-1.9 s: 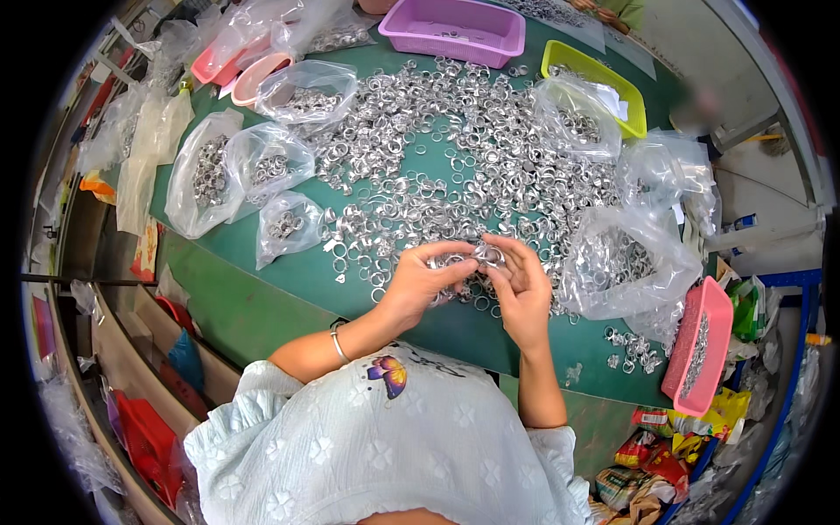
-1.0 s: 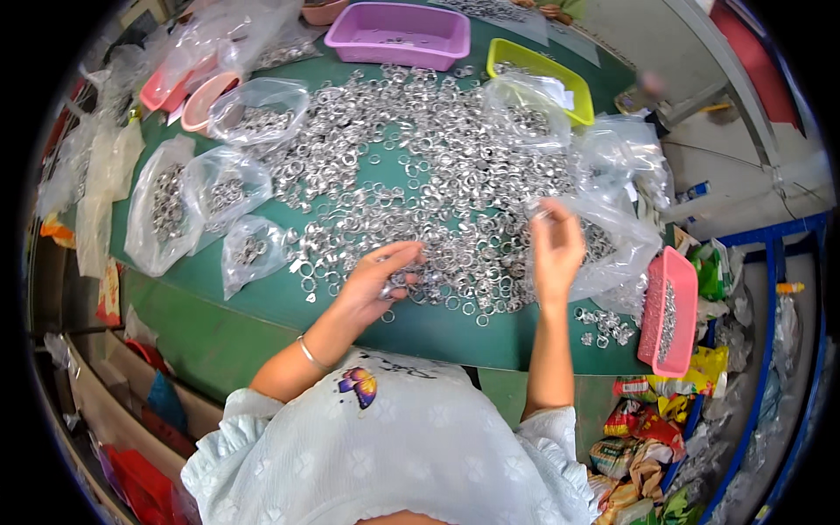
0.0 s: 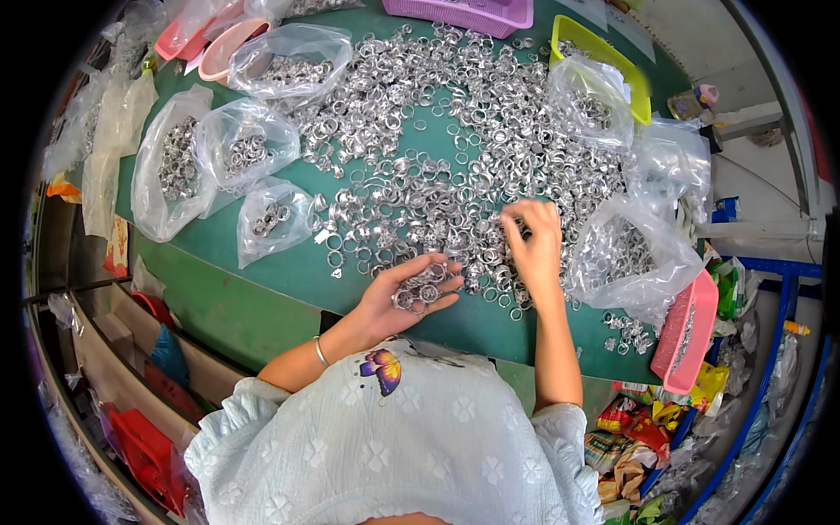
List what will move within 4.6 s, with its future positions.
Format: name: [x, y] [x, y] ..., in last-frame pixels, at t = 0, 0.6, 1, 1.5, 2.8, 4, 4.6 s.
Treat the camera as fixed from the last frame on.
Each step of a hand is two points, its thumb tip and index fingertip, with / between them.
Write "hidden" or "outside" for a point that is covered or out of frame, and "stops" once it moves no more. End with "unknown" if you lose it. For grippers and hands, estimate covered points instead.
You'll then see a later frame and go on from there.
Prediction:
handful of silver rings: [421, 286] [421, 294] [419, 293] [420, 294] [414, 298] [406, 287] [344, 231]
silver ring: hidden hidden [492, 188] [520, 206] hidden hidden hidden
left hand: [423, 256]/[443, 255] [427, 265]/[442, 265] [427, 264]/[439, 265] [427, 264]/[439, 266] [423, 269]/[437, 270] [396, 258]/[424, 251] [321, 210]/[342, 179]
right hand: [503, 220]/[509, 214] [471, 197]/[476, 187] [499, 198]/[503, 193] [525, 206]/[513, 205] [491, 268]/[498, 243] [499, 250]/[506, 245] [495, 247]/[503, 241]

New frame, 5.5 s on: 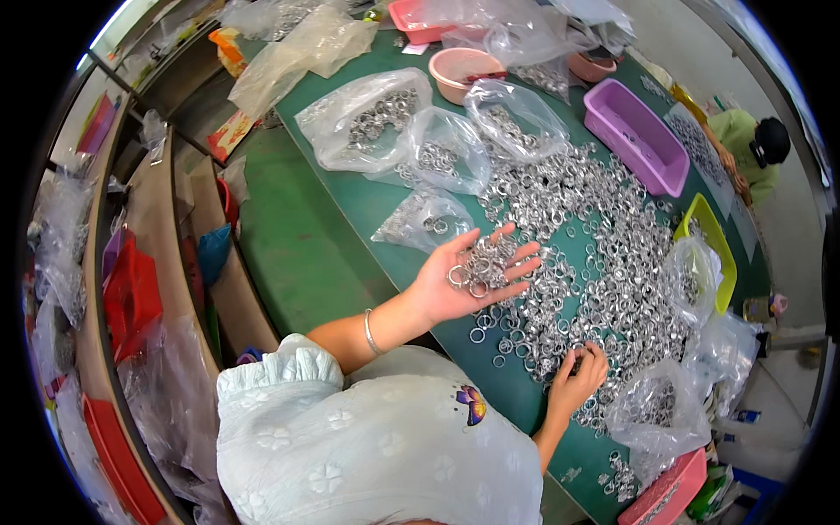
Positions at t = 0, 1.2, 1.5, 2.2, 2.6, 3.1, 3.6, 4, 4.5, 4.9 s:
handful of silver rings: [484, 265] [373, 168] [375, 111] hidden hidden hidden hidden hidden hidden hidden
silver ring: hidden hidden hidden hidden hidden hidden hidden hidden [530, 268] [502, 306]
left hand: [480, 231]/[514, 225] [359, 153]/[370, 146] [360, 103]/[358, 92] [472, 331]/[493, 321] [483, 320]/[501, 310] [510, 298]/[533, 278] [514, 290]/[528, 271] [512, 286]/[518, 278] [522, 277]/[526, 266] [494, 299]/[513, 300]
right hand: [573, 351]/[578, 355] [572, 352]/[577, 357] [570, 349]/[576, 351] [531, 353]/[546, 337] [528, 296]/[533, 290] [532, 302]/[550, 278] [557, 320]/[560, 316] [578, 349]/[583, 343] [523, 350]/[530, 340] [536, 344]/[543, 337]

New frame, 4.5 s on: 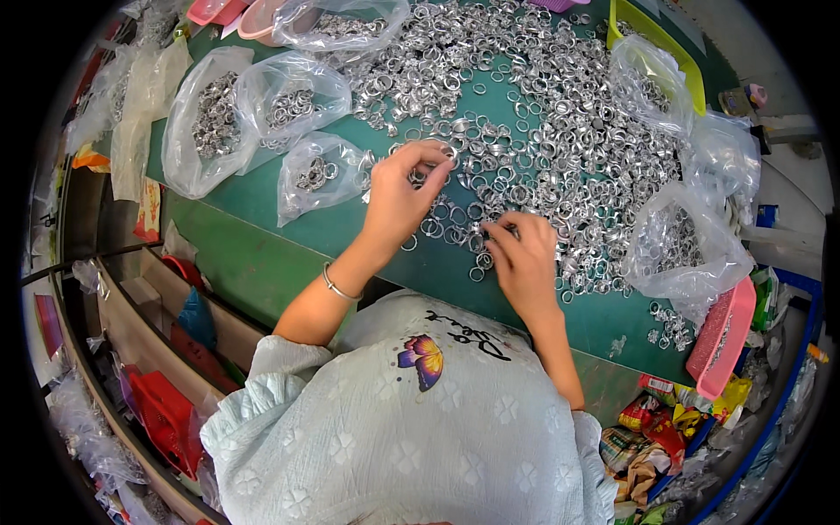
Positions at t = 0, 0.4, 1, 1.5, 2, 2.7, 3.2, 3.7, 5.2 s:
silver ring: [449, 154] [440, 213] [480, 239] [436, 267] [446, 282] [484, 248] [482, 255] [479, 258] hidden
silver ring: [483, 230] [503, 231] [504, 229] hidden hidden hidden hidden hidden hidden
silver ring: hidden hidden hidden hidden [564, 224] [528, 247] [516, 252] [513, 251] [516, 265]
left hand: [446, 168]/[443, 154] [425, 211]/[450, 200] [483, 246]/[496, 243] [445, 249]/[468, 239] [456, 275]/[482, 250] [515, 263]/[520, 242] [509, 268]/[511, 244] [508, 264]/[515, 239] [509, 280]/[502, 267]
right hand: [494, 244]/[495, 231] [506, 230]/[510, 219] [503, 241]/[509, 231] [563, 237]/[586, 221] [562, 227]/[571, 228] [545, 242]/[536, 235] [532, 254]/[530, 246] [530, 255]/[531, 246] [523, 273]/[522, 254]

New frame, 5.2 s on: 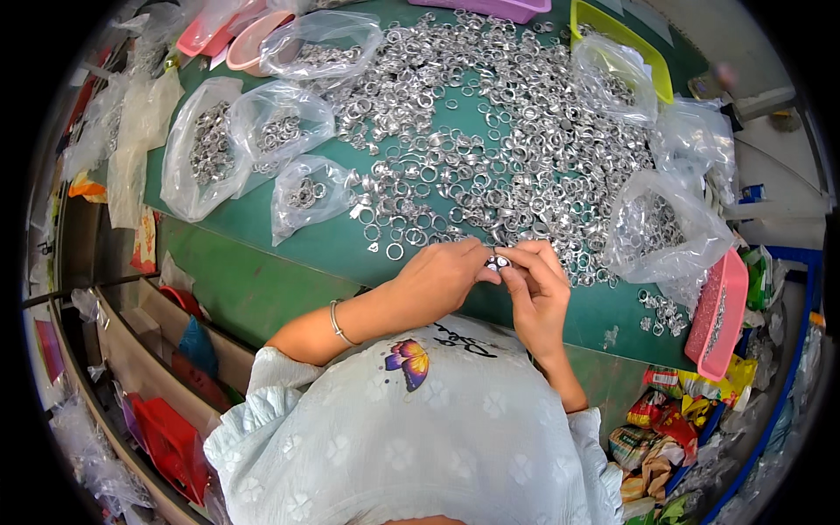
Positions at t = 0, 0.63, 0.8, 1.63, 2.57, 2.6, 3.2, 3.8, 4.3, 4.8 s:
silver ring: [496, 262] [502, 261] [477, 234] hidden hidden hidden hidden hidden hidden hidden
small bunch of silver rings: hidden hidden hidden hidden hidden hidden [473, 232] [470, 250] [469, 243] [470, 239]
left hand: [492, 277]/[483, 265] [492, 267]/[500, 257] [467, 226]/[479, 243] [434, 169]/[438, 150] [487, 213]/[490, 205] [485, 211]/[487, 203] [505, 240]/[506, 228] [502, 244]/[506, 232] [494, 245]/[497, 235] [490, 243]/[490, 233]
right hand: [504, 269]/[500, 251] [518, 255]/[508, 248] [529, 246]/[522, 242] [453, 260]/[456, 233] [518, 221]/[523, 216] [521, 219]/[525, 216] [530, 230]/[521, 227] [532, 233]/[517, 238] [524, 233]/[516, 248] [525, 235]/[514, 240]

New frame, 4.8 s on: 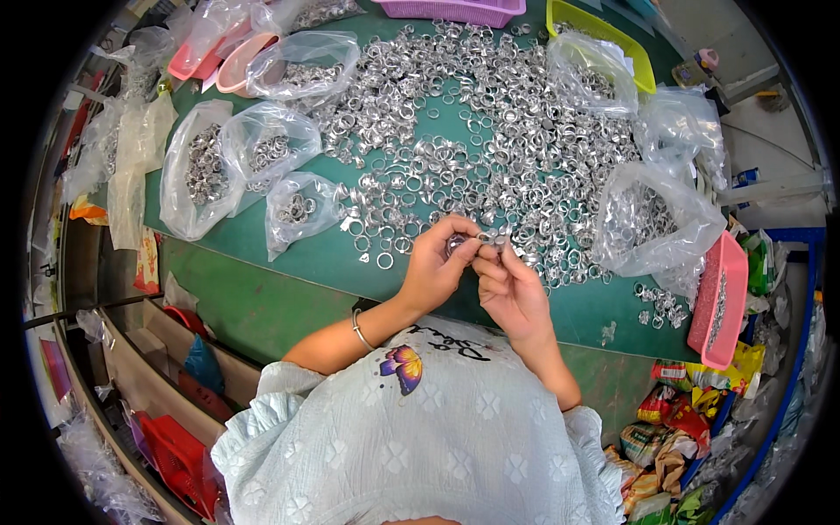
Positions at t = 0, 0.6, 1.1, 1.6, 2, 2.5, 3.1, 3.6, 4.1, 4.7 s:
silver ring: [496, 243] [491, 247] [511, 236] [499, 244] [500, 242] [514, 244] hidden hidden hidden hidden
small bunch of silver rings: [455, 244] [456, 249] [422, 218] [434, 262] [449, 256] [435, 263] [419, 250] [445, 236] [497, 246] [515, 248]
left hand: [476, 247]/[475, 236] [480, 253]/[473, 259] [442, 210]/[445, 199] [446, 240]/[460, 234] [433, 217]/[470, 223] [432, 231]/[456, 231] [429, 226]/[442, 222] [439, 214]/[463, 213] [465, 196]/[517, 216] [481, 248]/[503, 233]
right hand: [510, 236]/[499, 242] [506, 249]/[495, 254] [526, 234]/[515, 247] [516, 240]/[504, 240] [509, 246]/[503, 235] [528, 239]/[515, 230] [729, 202]/[739, 189] [647, 178]/[647, 166] [494, 257]/[496, 231] [519, 249]/[511, 240]

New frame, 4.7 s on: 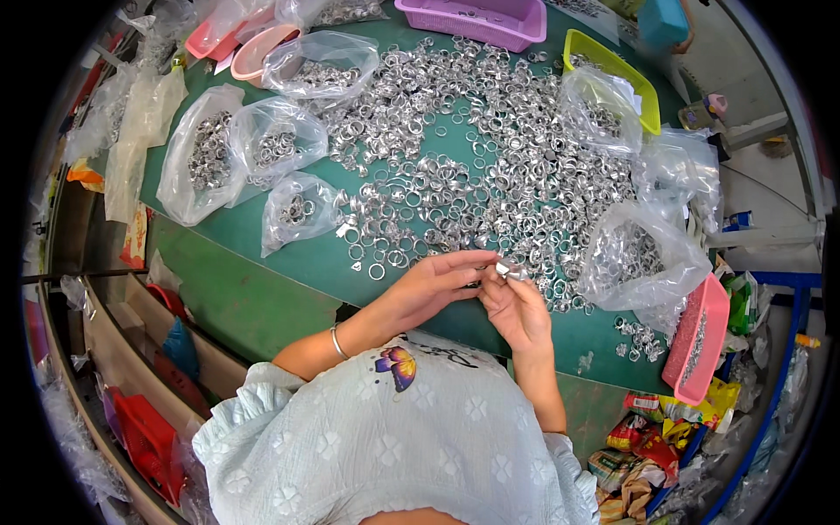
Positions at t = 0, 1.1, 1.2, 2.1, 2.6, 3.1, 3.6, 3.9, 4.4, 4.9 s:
silver ring: hidden hidden hidden hidden hidden hidden [531, 232] [507, 255] [464, 267] [445, 244]
left hand: [472, 270]/[494, 257] [467, 293]/[489, 261] [463, 294]/[490, 264] [461, 284]/[480, 269] [452, 282]/[463, 273] [441, 296]/[457, 299] [443, 303]/[463, 288] [450, 291]/[468, 276] [462, 281]/[467, 261] [442, 257]/[448, 239]
right hand: [509, 273]/[501, 264] [512, 254]/[537, 217] [488, 274]/[515, 239] [533, 258]/[539, 244] [516, 271]/[519, 268] [495, 267]/[501, 257] [524, 238]/[533, 223] [499, 263]/[505, 241] [483, 270]/[487, 253] [510, 242]/[508, 230]

